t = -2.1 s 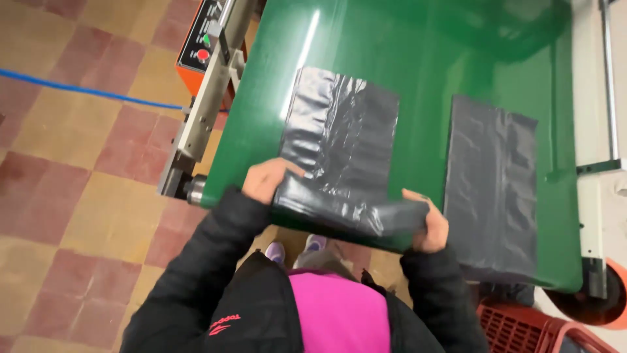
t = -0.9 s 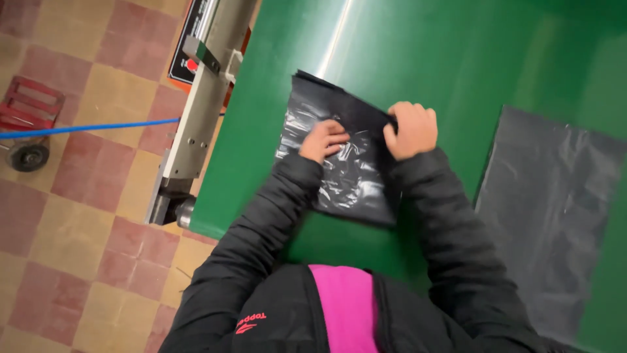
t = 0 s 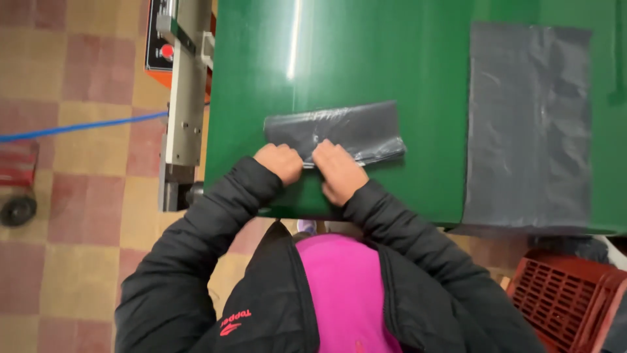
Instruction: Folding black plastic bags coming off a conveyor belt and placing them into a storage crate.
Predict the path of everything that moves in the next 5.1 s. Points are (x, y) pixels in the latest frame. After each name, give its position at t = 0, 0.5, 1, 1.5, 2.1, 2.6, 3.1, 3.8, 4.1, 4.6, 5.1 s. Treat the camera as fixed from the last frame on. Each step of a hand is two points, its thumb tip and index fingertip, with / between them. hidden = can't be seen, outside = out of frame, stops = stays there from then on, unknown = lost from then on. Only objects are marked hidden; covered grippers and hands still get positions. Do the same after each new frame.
black plastic bag: (335, 135) (347, 151) (363, 129) (363, 129) (363, 129) (363, 129) (363, 129) (363, 129) (363, 129) (363, 129) (433, 51)
black plastic bag: (529, 127) (529, 127) (529, 127) (554, 92) (545, 52) (544, 54) (593, 41) (618, 50) (585, 53) (604, 62) (441, 40)
left hand: (299, 169)/(296, 166) (320, 142)/(310, 147) (431, 202)/(442, 174) (545, 193)/(556, 187) (502, 0)/outside (495, 6)/outside (479, 6)/(504, 17) (576, 84)/(556, 92) (563, 31)/(534, 46) (591, 45)/(577, 37) (431, 24)/(402, 18)
right hand: (330, 178)/(318, 155) (361, 163)/(355, 155) (454, 236)/(447, 225) (542, 200)/(539, 192) (624, 22)/outside outside outside (556, 109)/(554, 89) (588, 81)/(578, 73) (591, 92)/(593, 94) (456, 56)/(473, 33)

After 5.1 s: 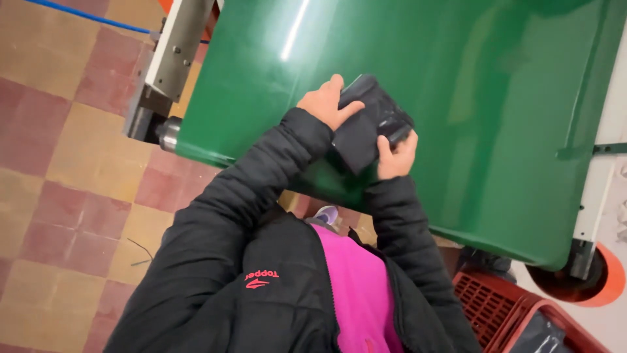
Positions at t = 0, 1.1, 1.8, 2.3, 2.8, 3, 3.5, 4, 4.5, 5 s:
black plastic bag: (364, 127) (435, 347) outside hidden hidden hidden hidden hidden hidden hidden
black plastic bag: (372, 122) outside outside hidden hidden hidden hidden hidden hidden hidden
black plastic bag: hidden hidden hidden (375, 85) (333, 140) (344, 150) (335, 125) (325, 123) (332, 120) (335, 144)
left hand: (365, 106)/(345, 87) outside (455, 342)/(462, 336) (387, 297)/(393, 277) (259, 213)/(267, 197) (262, 224)/(269, 217) (301, 80)/(295, 81) (288, 81)/(277, 77) (311, 90)/(322, 91) (291, 143)/(284, 108)
right hand: (383, 139)/(404, 125) outside outside outside (336, 242)/(335, 222) (346, 258)/(342, 247) (399, 111)/(402, 106) (379, 94)/(388, 76) (381, 102)/(379, 91) (364, 185)/(361, 178)

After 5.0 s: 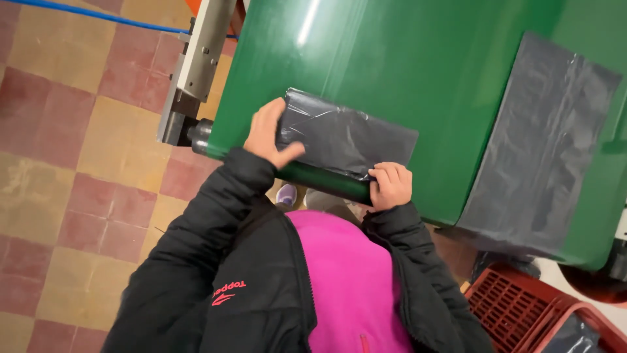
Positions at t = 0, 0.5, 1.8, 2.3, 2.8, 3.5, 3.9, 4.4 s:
black plastic bag: (345, 137) (374, 173) (447, 104) stops
black plastic bag: (541, 145) (541, 145) (576, 172) (603, 121) (557, 110) (594, 108) outside (625, 130)
left hand: (296, 141)/(287, 106) (348, 204)/(341, 197) (498, 242)/(539, 240) (562, 135)/(559, 136) (531, 60)/(520, 55) (552, 56)/(566, 72) (596, 115)/(598, 81) (585, 158)/(585, 151)
right hand: (376, 179)/(372, 172) (346, 211)/(341, 196) (495, 258)/(501, 246) outside outside outside outside (588, 163)/(605, 143)

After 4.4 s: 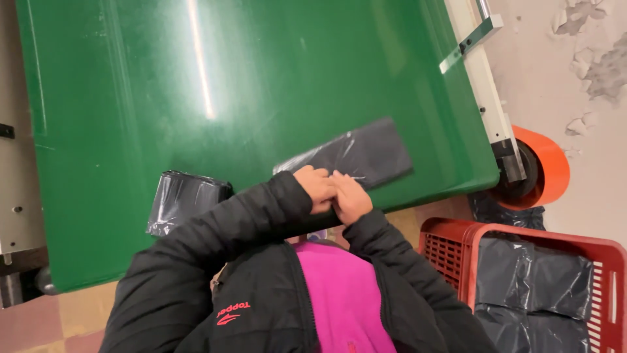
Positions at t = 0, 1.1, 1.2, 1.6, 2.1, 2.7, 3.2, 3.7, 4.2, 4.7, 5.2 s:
black plastic bag: (186, 203) (186, 203) (186, 203) (226, 196) (225, 202) (367, 307) outside outside hidden hidden hidden
black plastic bag: (348, 160) (289, 172) (252, 171) (201, 193) (205, 202) (439, 346) outside outside hidden hidden hidden
black plastic bag: hidden hidden hidden hidden hidden hidden hidden hidden hidden (188, 168) (201, 189)
left hand: (328, 196)/(326, 190) (296, 170)/(286, 164) (260, 164)/(250, 157) (211, 174)/(202, 168) (218, 192)/(201, 187) (356, 292)/(377, 284) (446, 347)/(462, 343) (428, 326)/(436, 322) (319, 294)/(321, 289) (236, 282)/(237, 263) (176, 297)/(184, 283)
right hand: (336, 199)/(330, 179) (332, 180)/(343, 162) (299, 181)/(310, 163) (251, 199)/(261, 182) (238, 205)/(257, 185) (377, 317)/(399, 287) outside outside outside outside (258, 273)/(245, 252)

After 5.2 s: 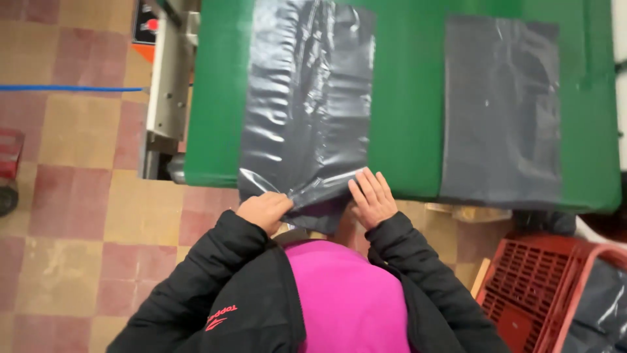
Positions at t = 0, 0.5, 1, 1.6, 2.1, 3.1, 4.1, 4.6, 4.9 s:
black plastic bag: (309, 113) (300, 96) (297, 96) (301, 119) (294, 113) (304, 158) (312, 154) (273, 144) (273, 144)
black plastic bag: (502, 113) (502, 113) (502, 113) (502, 113) (502, 113) (502, 113) (502, 113) (491, 98) (530, 88)
left hand: (279, 215)/(287, 203) (253, 81)/(260, 84) (231, 134)/(222, 136) (227, 135)/(217, 137) (295, 118)/(288, 94) (250, 202)/(247, 199) (326, 170)/(309, 159) (454, 207)/(472, 201) (459, 183)/(475, 175)
right hand: (356, 204)/(350, 182) (362, 129)/(360, 128) (345, 148)/(351, 145) (349, 123)/(360, 116) (322, 59)/(326, 42) (306, 198)/(294, 183) (391, 217)/(381, 214) (471, 203)/(462, 189) (521, 192)/(524, 179)

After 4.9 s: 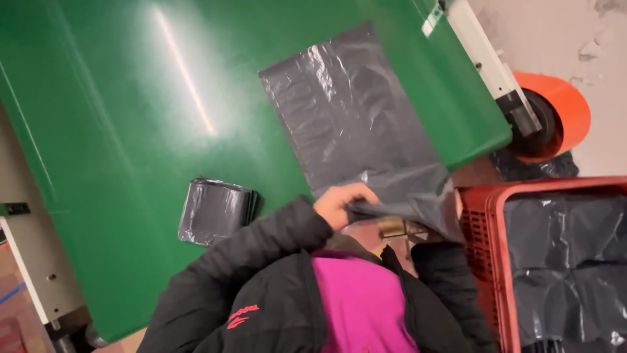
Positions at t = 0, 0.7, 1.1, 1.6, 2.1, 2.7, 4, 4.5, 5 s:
black plastic bag: (218, 212) (218, 212) (218, 212) (218, 212) (218, 212) (218, 212) (262, 156) (306, 176) outside
black plastic bag: (358, 132) (357, 75) (352, 70) (375, 74) (392, 83) (394, 86) (215, 140) (377, 143) outside
left hand: (362, 212)/(372, 202) (304, 63)/(299, 59) (336, 88)/(325, 73) (290, 90)/(319, 89) (345, 139)/(342, 131) (366, 74)/(357, 86) (224, 136)/(210, 130) (324, 159)/(330, 143) (448, 204)/(464, 188)
right hand: (439, 201)/(441, 188) (399, 32)/(408, 16) (372, 45)/(375, 31) (412, 103)/(408, 96) (400, 125)/(394, 111) (408, 112)/(400, 104) (249, 152)/(263, 133) (336, 171)/(369, 127) outside

